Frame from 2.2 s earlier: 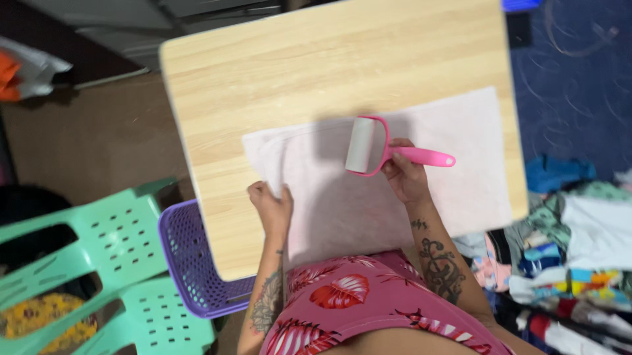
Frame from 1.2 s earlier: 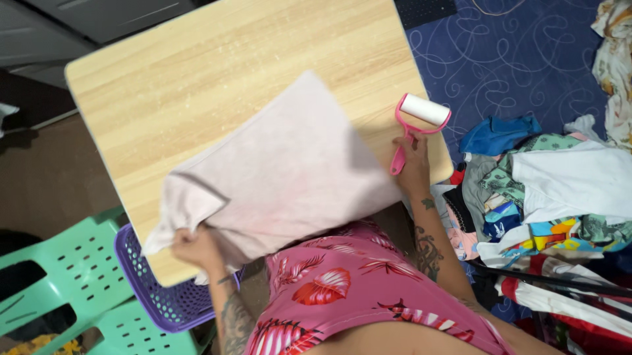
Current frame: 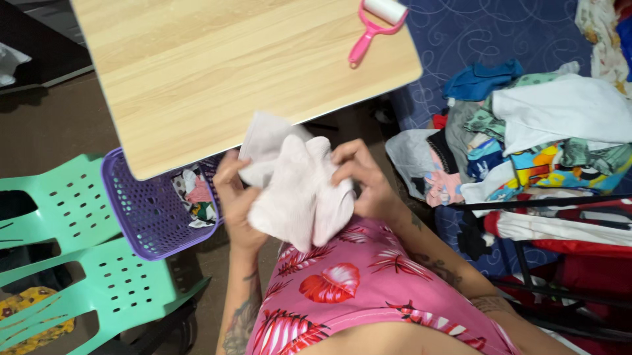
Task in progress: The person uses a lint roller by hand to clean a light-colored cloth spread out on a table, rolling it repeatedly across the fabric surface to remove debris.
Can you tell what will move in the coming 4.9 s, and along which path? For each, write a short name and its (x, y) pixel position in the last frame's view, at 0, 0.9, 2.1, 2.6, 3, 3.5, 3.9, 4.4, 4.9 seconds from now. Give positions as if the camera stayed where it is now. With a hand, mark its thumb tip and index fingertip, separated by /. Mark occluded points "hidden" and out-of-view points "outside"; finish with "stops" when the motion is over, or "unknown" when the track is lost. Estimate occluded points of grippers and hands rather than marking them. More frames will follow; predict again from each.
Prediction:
pale pink towel: (296, 187) (360, 176) (392, 161) (402, 192) (406, 196) (427, 190) (440, 193) (448, 181) (440, 179)
left hand: (272, 197)/(266, 185) (274, 242)/(266, 239) (371, 182)/(374, 176) (387, 186)/(382, 168) (396, 174)/(390, 163) (427, 203)/(429, 184) (409, 224)/(401, 203) (388, 211)/(389, 199) (354, 226)/(363, 217)
right hand: (332, 198)/(343, 186) (440, 179)/(442, 171) (406, 170)/(402, 148) (406, 179)/(424, 152) (397, 179)/(407, 170) (434, 179)/(442, 173) (468, 175)/(478, 170) (505, 158)/(516, 155) (526, 159)/(540, 157)

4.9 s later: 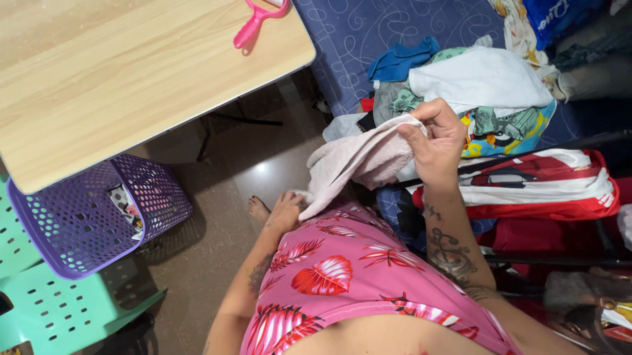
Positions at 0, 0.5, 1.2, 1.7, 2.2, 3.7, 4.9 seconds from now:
pale pink towel: (357, 160) (361, 159) (357, 169) (310, 165) (297, 192) (245, 208) (194, 186)
left hand: (300, 221)/(308, 211) (338, 186)/(341, 174) (301, 175)/(305, 171) (264, 188)/(264, 188) (290, 222)/(278, 215) (64, 270)/(58, 278) (136, 218)/(159, 198)
right hand: (399, 126)/(413, 122) (396, 138)/(412, 132) (404, 148)/(416, 144) (395, 127)/(395, 124) (327, 171)/(313, 165) (388, 142)/(382, 123) (276, 125)/(258, 137)

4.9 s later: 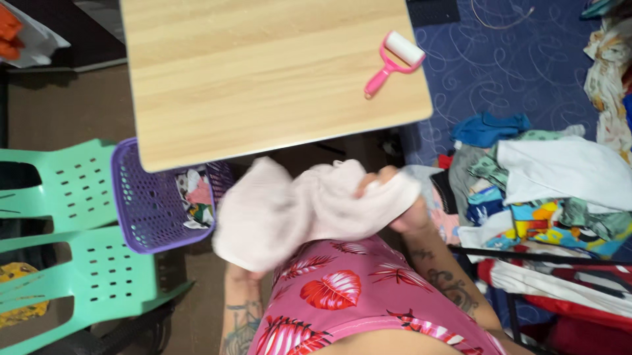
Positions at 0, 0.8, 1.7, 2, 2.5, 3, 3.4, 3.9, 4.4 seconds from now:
pale pink towel: (306, 207) (260, 13) (241, 20) (242, 37) (240, 53) (244, 46) (238, 50) (231, 59) (233, 58)
left hand: (243, 217)/(265, 204) (244, 70)/(249, 64) (157, 135)/(163, 127) (159, 128)/(164, 125) (192, 163)/(189, 171) (266, 146)/(270, 123) (222, 120)/(221, 117) (278, 149)/(273, 138) (311, 124)/(304, 117)
right hand: (405, 180)/(383, 184) (259, 24)/(265, 7) (347, 89)/(337, 73) (337, 89)/(340, 87) (343, 117)/(346, 113) (337, 86)/(337, 75) (299, 134)/(290, 132) (338, 56)/(330, 50) (338, 56)/(335, 50)

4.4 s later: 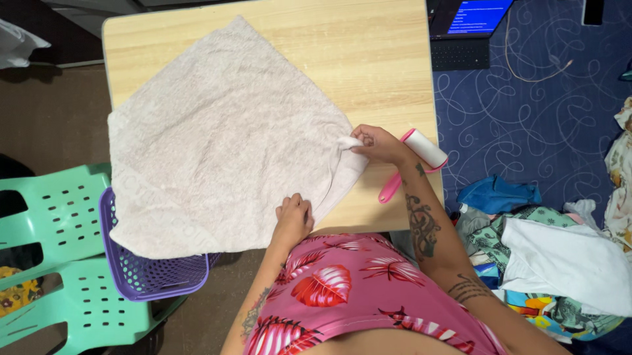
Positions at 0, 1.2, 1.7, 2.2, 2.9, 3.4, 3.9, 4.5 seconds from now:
pale pink towel: (232, 148) (239, 144) (246, 148) (255, 112) (268, 112) (270, 115) (275, 118) (275, 118)
pink lint roller: (417, 160) (417, 160) (417, 160) (417, 160) (417, 160) (417, 160) (412, 160) (379, 192)
left hand: (315, 222)/(309, 214) (311, 222)/(308, 222) (280, 232)/(270, 202) (300, 140)/(302, 120) (178, 220)/(164, 226) (170, 222)/(156, 219) (284, 192)/(285, 189) (354, 178)/(378, 187)
right hand: (353, 150)/(351, 140) (381, 144)/(381, 130) (306, 208)/(327, 161) (309, 161)/(327, 125) (346, 175)/(352, 138) (350, 201)/(359, 182) (399, 179)/(408, 174) (408, 192)/(412, 179)

